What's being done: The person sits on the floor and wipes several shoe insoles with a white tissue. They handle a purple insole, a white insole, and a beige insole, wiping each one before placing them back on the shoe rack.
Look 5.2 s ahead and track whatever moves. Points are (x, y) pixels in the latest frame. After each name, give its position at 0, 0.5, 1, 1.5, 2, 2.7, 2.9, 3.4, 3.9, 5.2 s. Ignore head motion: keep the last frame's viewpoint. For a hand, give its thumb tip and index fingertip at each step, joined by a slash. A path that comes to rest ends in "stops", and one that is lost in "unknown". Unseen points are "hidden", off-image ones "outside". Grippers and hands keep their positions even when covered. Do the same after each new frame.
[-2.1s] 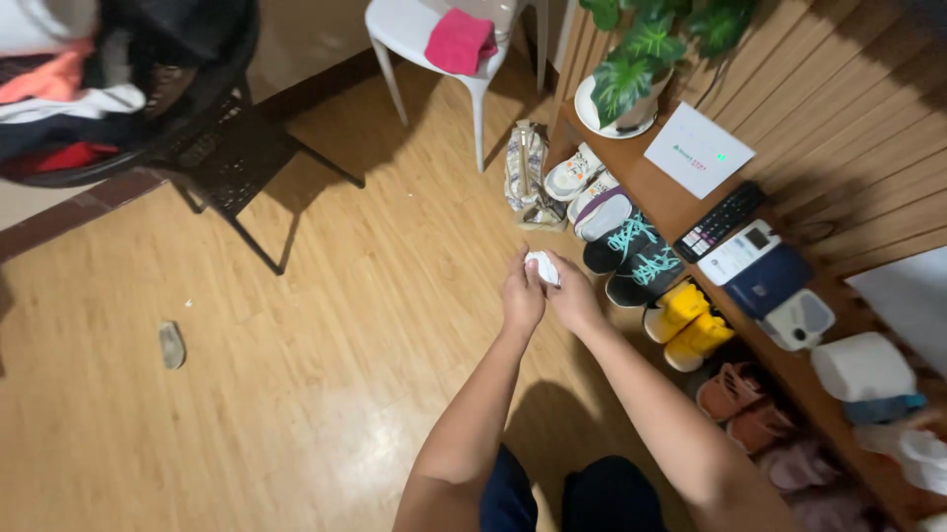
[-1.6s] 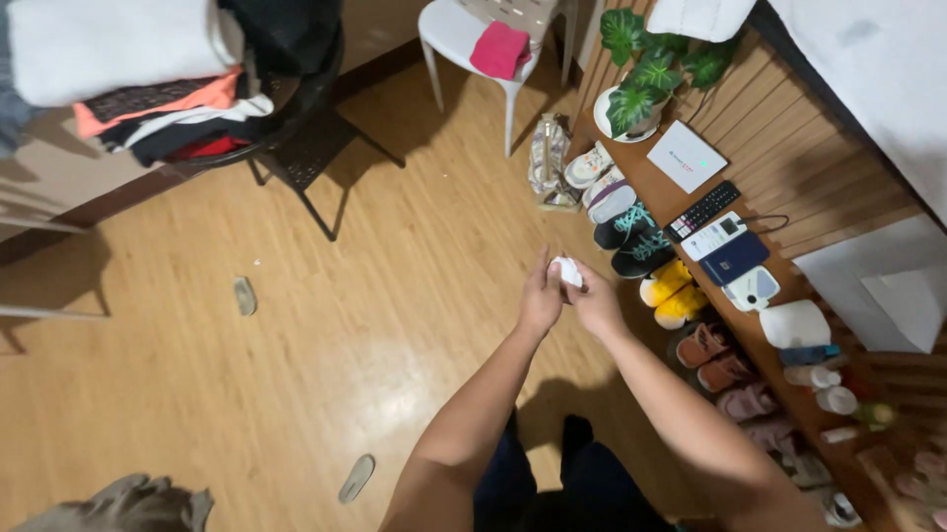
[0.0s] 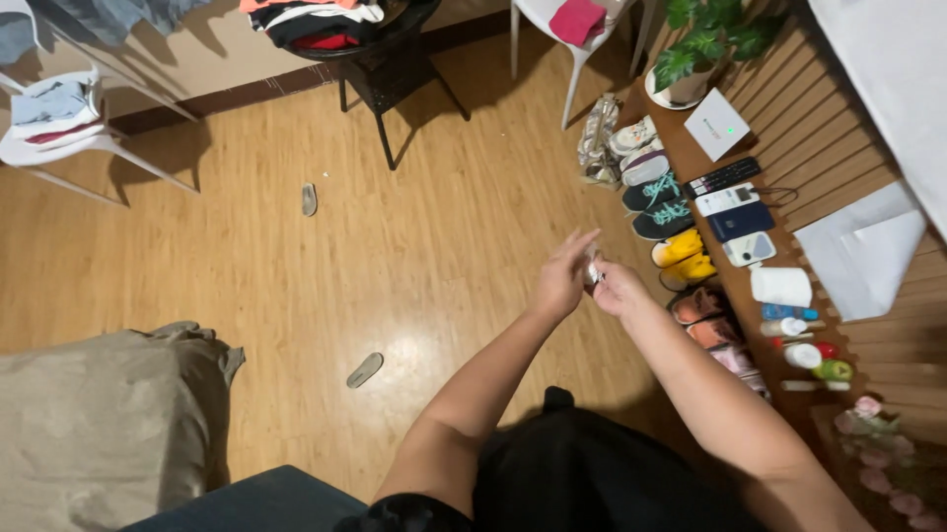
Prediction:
crumpled white tissue: (593, 272) (500, 300) (473, 323) (458, 340) (394, 328) (341, 333) (333, 333) (331, 319) (360, 301) (366, 296)
left hand: (589, 259)/(596, 229) (489, 305)/(502, 272) (467, 334)/(471, 310) (457, 363)/(452, 327) (396, 341)/(396, 316) (321, 354)/(332, 327) (317, 351)/(325, 326) (331, 325)/(333, 311) (361, 306)/(360, 295) (366, 302)/(366, 289)
right hand: (593, 252)/(591, 252) (502, 280)/(502, 282) (476, 327)/(479, 321) (464, 346)/(478, 347) (407, 332)/(405, 338) (331, 341)/(359, 341) (329, 338)/(348, 338) (352, 332)/(363, 330) (385, 326)/(392, 323) (390, 363)/(387, 358)

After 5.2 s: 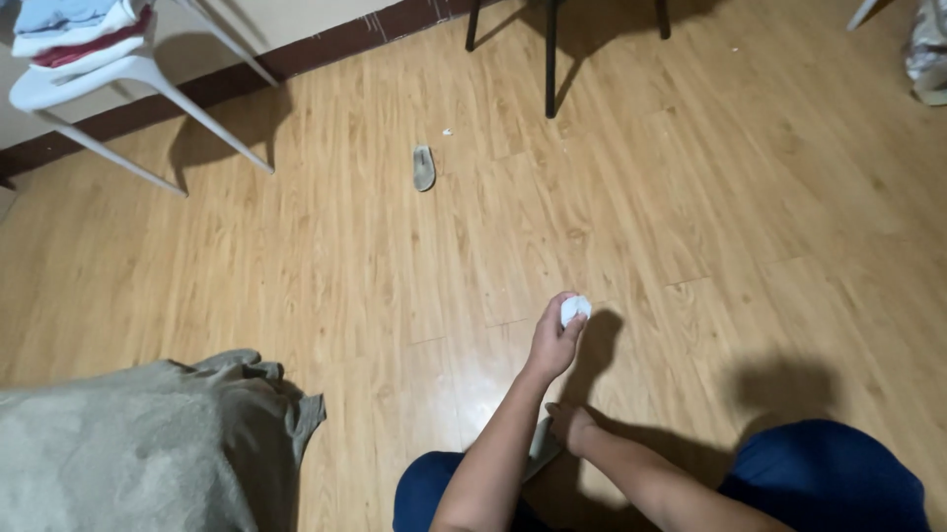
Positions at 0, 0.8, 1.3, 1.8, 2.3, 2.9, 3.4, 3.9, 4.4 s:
crumpled white tissue: (576, 309) (583, 303) (614, 288) (620, 275) (656, 283) (605, 265) (629, 267) (618, 281) (641, 285)
beige shoe insole: (542, 446) (609, 313) (636, 299) (641, 296) (628, 286) (660, 280) (668, 281) (699, 271) (647, 289)
left hand: (578, 319)/(574, 296) (592, 307)/(579, 286) (613, 309)/(610, 276) (620, 290)/(620, 261) (649, 294)/(652, 264) (599, 282)/(600, 253) (631, 284)/(630, 252) (619, 293)/(623, 270) (632, 297)/(638, 269)
right hand: (570, 436)/(560, 426) (627, 324)/(635, 315) (661, 283)/(656, 275) (675, 276)/(659, 266) (675, 269)/(664, 255) (692, 271)/(684, 259) (687, 270)/(681, 267) (688, 297)/(677, 264) (666, 312)/(657, 277)

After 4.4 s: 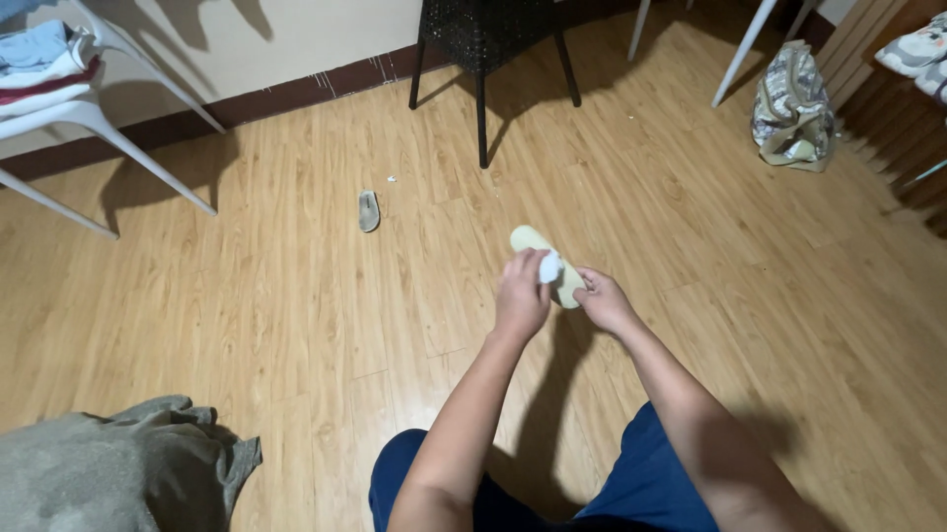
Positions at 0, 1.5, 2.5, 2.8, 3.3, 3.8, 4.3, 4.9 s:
crumpled white tissue: (549, 267) (606, 286) (850, 266) (943, 177) outside (941, 52) (904, 87) (915, 85)
beige shoe insole: (549, 265) (668, 270) outside outside outside outside outside outside
left hand: (543, 278)/(546, 254) (620, 296)/(616, 275) (869, 275)/(845, 251) outside/(930, 171) outside outside/(937, 48) (919, 91)/(902, 81) (925, 90)/(910, 78)
right hand: (577, 297)/(570, 268) (679, 264)/(697, 249) outside outside outside outside (940, 119)/outside outside

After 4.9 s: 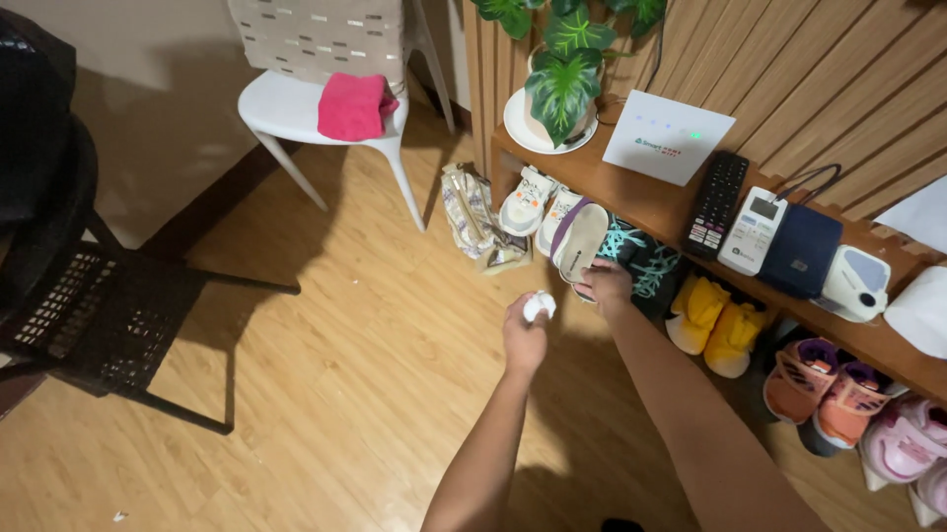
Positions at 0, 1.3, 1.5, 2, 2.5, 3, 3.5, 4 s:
crumpled white tissue: (539, 306) (468, 498) outside outside outside outside outside hidden
beige shoe insole: (580, 244) (589, 226) stops
left hand: (546, 313)/(533, 297) outside/(473, 495) outside outside unknown
right hand: (582, 271)/(596, 261) (480, 503)/(470, 452) outside/(449, 529) outside outside outside outside unknown

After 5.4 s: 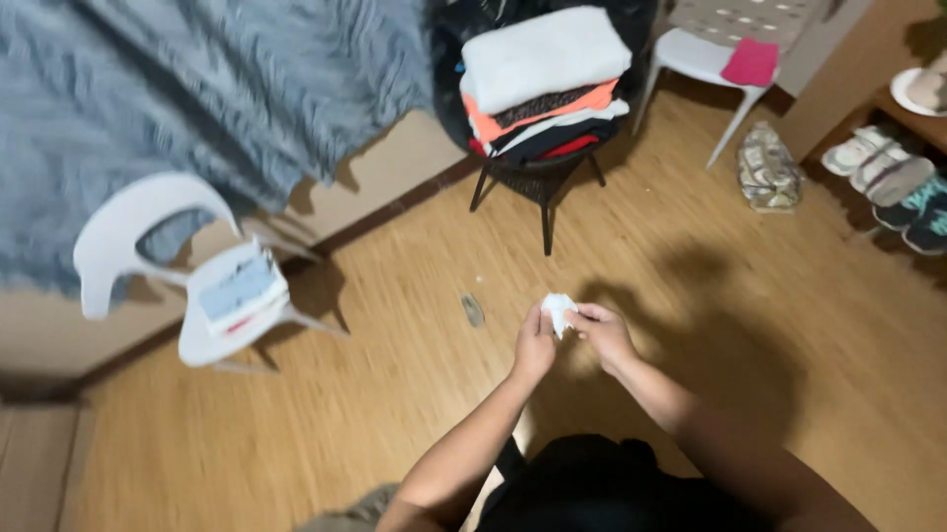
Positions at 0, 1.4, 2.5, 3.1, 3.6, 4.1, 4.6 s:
crumpled white tissue: (558, 312) (528, 325) (470, 309) (482, 321) (478, 319) (475, 312) (471, 306)
left hand: (546, 307)/(552, 294) (524, 320)/(525, 308) (462, 312)/(466, 316) (479, 318)/(483, 325) (481, 320)/(481, 317) (476, 312)/(477, 308) (471, 302)/(468, 312)
right hand: (564, 311)/(571, 306) (539, 333)/(548, 327) (470, 314)/(483, 313) (488, 322)/(495, 325) (484, 326)/(489, 325) (489, 320)/(492, 319) (494, 330)/(497, 330)

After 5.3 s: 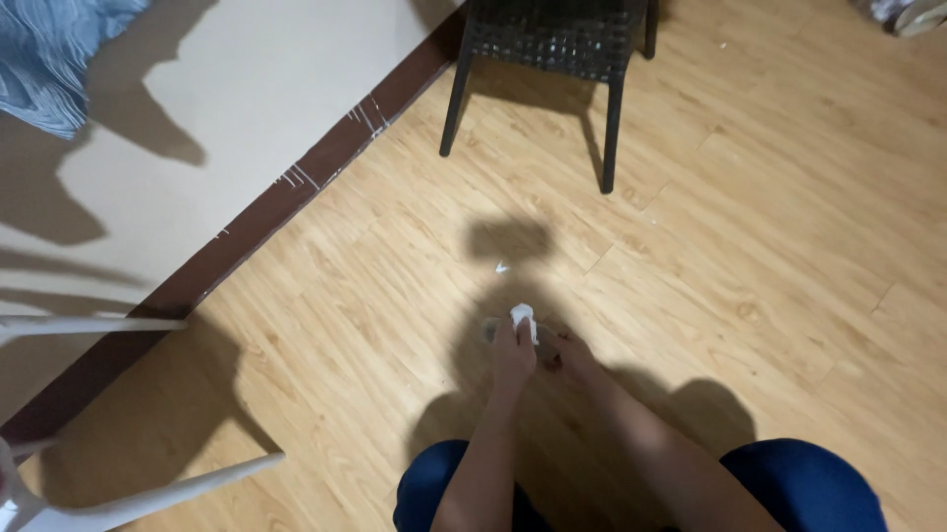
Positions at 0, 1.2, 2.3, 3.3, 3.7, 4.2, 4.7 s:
crumpled white tissue: (524, 319) (570, 314) hidden hidden hidden hidden hidden
beige shoe insole: (534, 337) (610, 391) hidden hidden hidden hidden hidden
left hand: (524, 320)/(521, 318) (557, 322)/(561, 305) unknown
right hand: (543, 331)/(545, 337) (605, 321)/(593, 308) unknown

